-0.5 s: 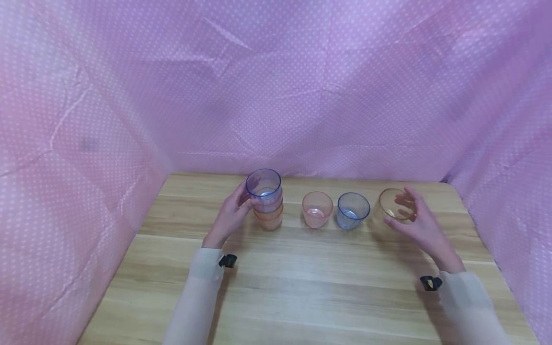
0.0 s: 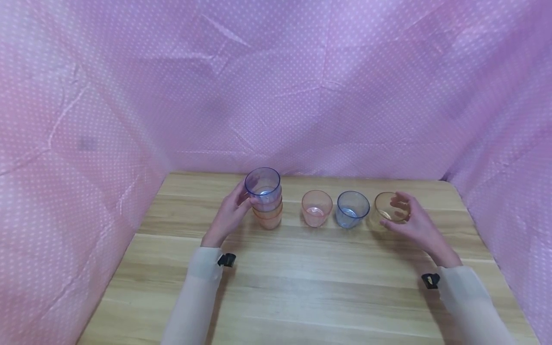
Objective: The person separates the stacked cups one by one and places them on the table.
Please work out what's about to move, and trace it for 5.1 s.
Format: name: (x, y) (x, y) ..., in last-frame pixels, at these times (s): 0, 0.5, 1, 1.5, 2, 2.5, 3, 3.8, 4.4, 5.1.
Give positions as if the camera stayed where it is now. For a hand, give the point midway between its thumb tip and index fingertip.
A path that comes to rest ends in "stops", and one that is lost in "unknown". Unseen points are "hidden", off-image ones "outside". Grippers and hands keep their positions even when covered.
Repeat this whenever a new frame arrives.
right hand: (391, 208) (389, 211) (395, 204) (396, 195) (362, 193) (316, 188) (281, 180) (264, 181) stops

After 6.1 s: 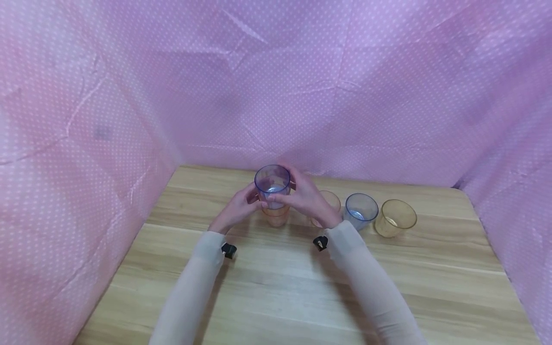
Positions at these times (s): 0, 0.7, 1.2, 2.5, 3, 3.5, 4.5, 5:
clear blue plastic cup: (273, 184) (273, 181) (277, 172) (337, 171) (372, 176) (407, 183) (451, 199) (456, 212)
right hand: (268, 182) (273, 176) (277, 168) (338, 168) (375, 173) (413, 180) (460, 198) (463, 210)

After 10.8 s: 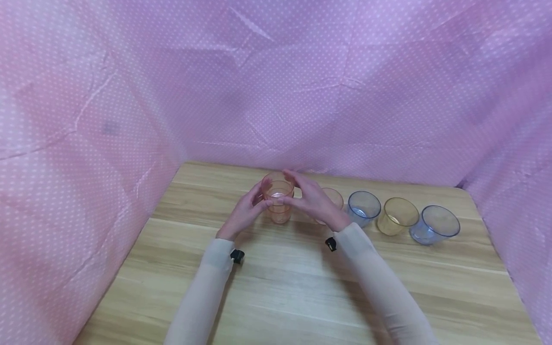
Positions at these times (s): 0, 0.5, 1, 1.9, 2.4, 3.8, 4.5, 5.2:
clear pink plastic cup: (279, 189) (278, 189) (278, 189) (278, 189) (279, 188) (283, 182) (302, 178) (335, 186)
right hand: (278, 185) (279, 185) (278, 183) (275, 187) (277, 187) (282, 179) (300, 176) (335, 184)

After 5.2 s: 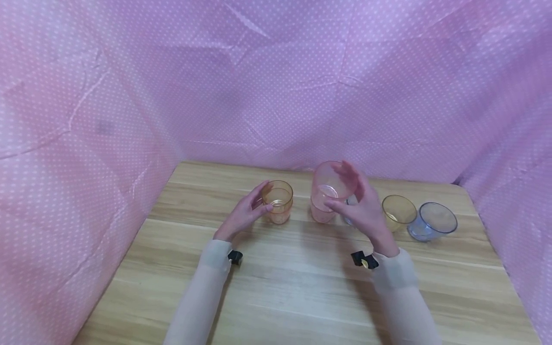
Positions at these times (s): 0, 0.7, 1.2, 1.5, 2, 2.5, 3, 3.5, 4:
clear pink plastic cup: (333, 185) (366, 192) (395, 199) (407, 206) (423, 215) (436, 225) (446, 238) (452, 249) (453, 257)
right hand: (333, 183) (367, 192) (388, 199) (402, 204) (418, 214) (436, 227) (447, 237) (452, 247) (453, 254)

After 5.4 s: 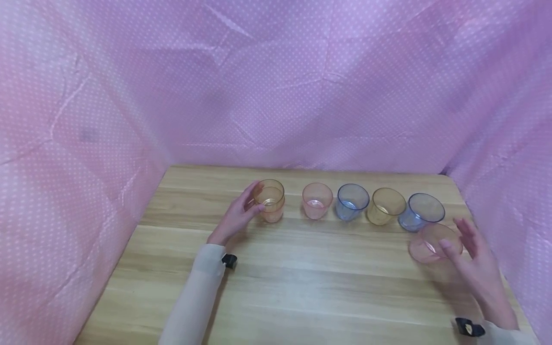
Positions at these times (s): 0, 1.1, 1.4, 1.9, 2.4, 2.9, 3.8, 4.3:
right hand: (459, 230) (394, 211) (357, 209) (313, 199) (286, 193) (276, 192) (271, 194) (271, 194)

